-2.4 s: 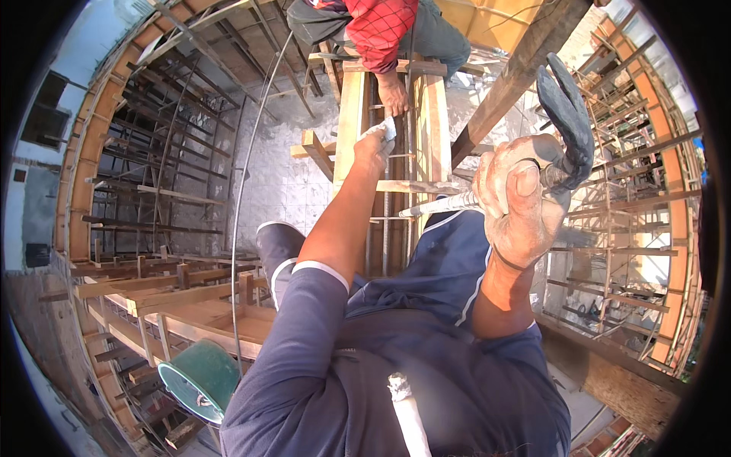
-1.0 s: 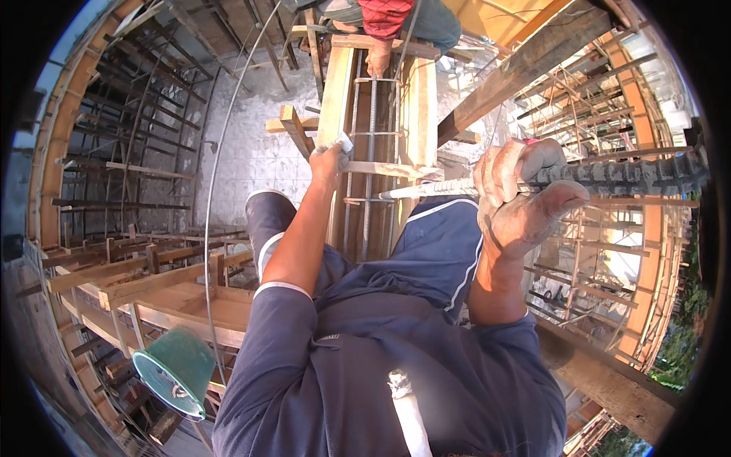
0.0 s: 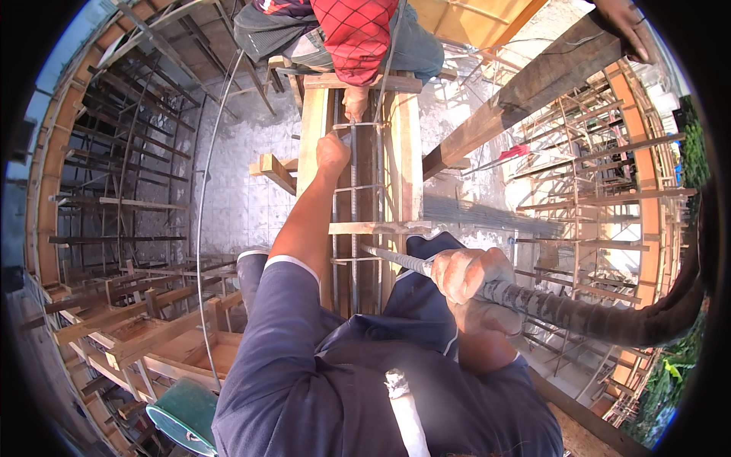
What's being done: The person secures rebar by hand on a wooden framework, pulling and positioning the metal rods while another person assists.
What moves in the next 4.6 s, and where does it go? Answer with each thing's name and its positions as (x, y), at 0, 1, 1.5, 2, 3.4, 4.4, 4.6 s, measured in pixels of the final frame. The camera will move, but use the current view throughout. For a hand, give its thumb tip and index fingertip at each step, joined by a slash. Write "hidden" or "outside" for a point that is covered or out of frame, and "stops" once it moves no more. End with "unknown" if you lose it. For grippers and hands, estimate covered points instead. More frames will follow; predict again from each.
steel rebar crowbar with claw end: (520, 299) (484, 315) (518, 384) (406, 433) (293, 196) (339, 303) (343, 315)
left hand: (343, 145)/(339, 144) (446, 289)/(434, 270) (528, 390)/(530, 376) unknown
right hand: (502, 336)/(469, 290) (594, 431)/(548, 376) unknown

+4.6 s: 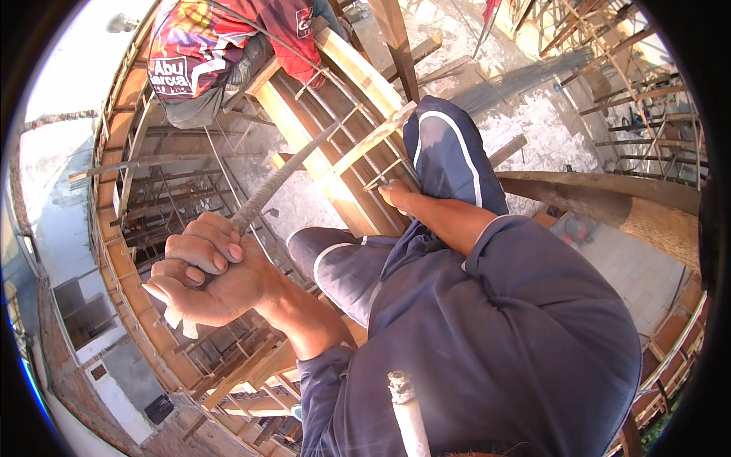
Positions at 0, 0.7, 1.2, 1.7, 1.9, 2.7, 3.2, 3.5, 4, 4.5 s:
steel rebar crowbar with claw end: (263, 197) (259, 184) (254, 186) (249, 227) (268, 233) (325, 218) (328, 227) (321, 219) (319, 223) (319, 205)
left hand: (145, 288)/(195, 282) (136, 273)/(192, 270) (151, 289)/(203, 276) (201, 375)/(228, 343) (245, 399)/(262, 361) (289, 288)/(318, 284) (296, 300)/(323, 299) (286, 286)/(313, 283) (286, 290)/(313, 284) (284, 290)/(271, 240)
right hand: (377, 187)/(385, 188) (378, 188)/(388, 185) (379, 191)/(387, 190) (387, 198)/(399, 191) (359, 191)/(362, 202) (317, 156)/(320, 170) (319, 164)/(322, 179) (315, 155)/(319, 170) (320, 173)/(325, 188) (325, 280)/(321, 246)

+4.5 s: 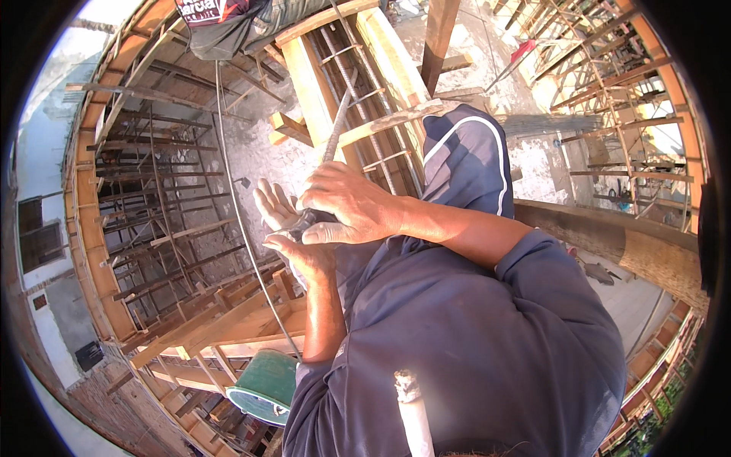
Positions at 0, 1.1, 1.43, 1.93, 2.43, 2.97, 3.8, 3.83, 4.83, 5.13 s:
steel rebar crowbar with claw end: (327, 162) (338, 163) (374, 183) (563, 199) (490, 193) (414, 149) (382, 146) (376, 150) (402, 138) (367, 181)
lit white cigarette: (412, 416) (412, 416) (412, 416) (412, 416) (412, 416) (412, 416) (412, 416) (412, 416) (423, 400) (351, 384)
left hand: (262, 244)/(257, 189) (360, 238)/(347, 218) (386, 140)/(365, 118) (591, 200)/(542, 191) (461, 122)/(449, 119) (411, 110)/(399, 108) (357, 189)/(359, 188) (350, 190)/(353, 190) (306, 443)/(379, 431) (264, 436)/(264, 358)
right hand: (310, 245)/(314, 208) (308, 244)/(332, 215) (367, 357)/(396, 300) unknown

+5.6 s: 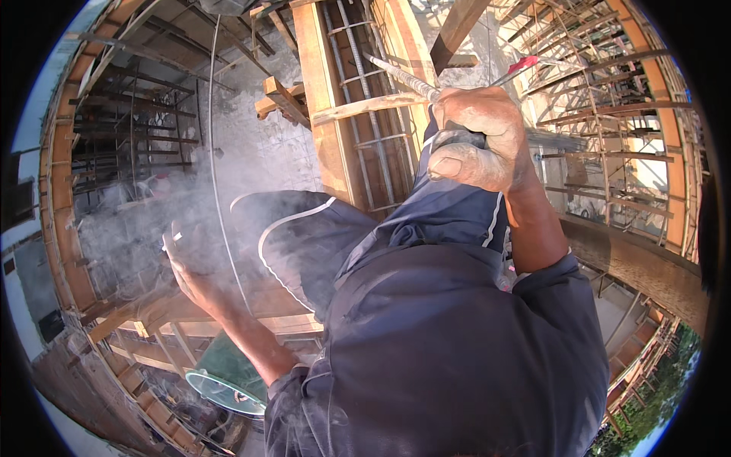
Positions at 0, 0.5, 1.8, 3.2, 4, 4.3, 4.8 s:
steel rebar crowbar with claw end: (434, 97) (448, 103) (446, 105) (427, 103) (439, 105) (434, 102) (434, 100)
lit white cigarette: (171, 241) (200, 191) hidden hidden hidden hidden hidden
left hand: (171, 256)/(169, 235) (207, 190)/(196, 182) (217, 184)/(219, 168) (207, 191)/(216, 174) stops
right hand: (427, 175)/(445, 145) (444, 145)/(440, 121) (427, 200)/(459, 148) (443, 172)/(458, 150) (425, 180)/(455, 144) (432, 181)/(455, 149) (425, 182)/(455, 151)

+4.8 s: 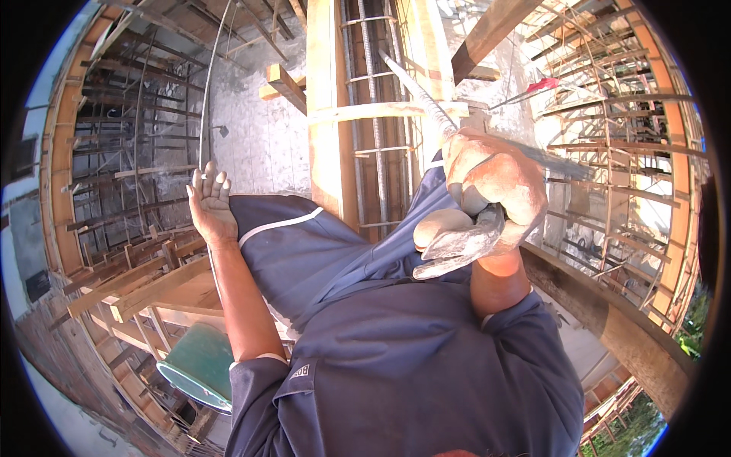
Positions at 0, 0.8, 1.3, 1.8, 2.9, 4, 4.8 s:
steel rebar crowbar with claw end: (451, 131) (453, 129) (451, 128) (446, 130) (465, 207) (479, 195) (484, 199)
right hand: (419, 239)/(465, 202) (414, 234)/(466, 202) (413, 236)/(466, 200) (427, 238)/(466, 196) (423, 205)/(465, 185) (443, 195)/(480, 180) (448, 185)/(473, 163)

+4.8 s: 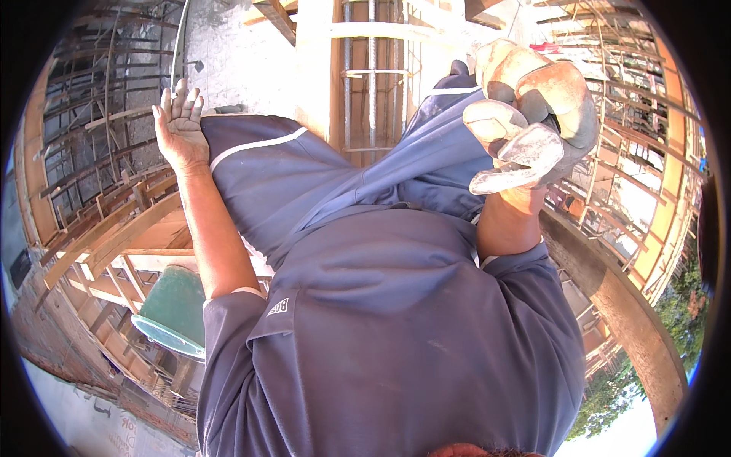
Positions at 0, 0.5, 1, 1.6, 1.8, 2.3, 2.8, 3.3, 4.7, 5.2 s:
steel rebar crowbar with claw end: (525, 126) (505, 61) (498, 41) (496, 38) (497, 38) (499, 41) (508, 37) (492, 29) (452, 52) (457, 49)
right hand: (486, 101)/(515, 84) (459, 124)/(503, 109) (438, 125)/(501, 118) (427, 132)/(500, 122) (425, 132)/(501, 122) (423, 133)/(496, 120) (432, 132)/(486, 117) (421, 99)/(469, 89) (406, 42)/(444, 53) (408, 43)/(444, 51)

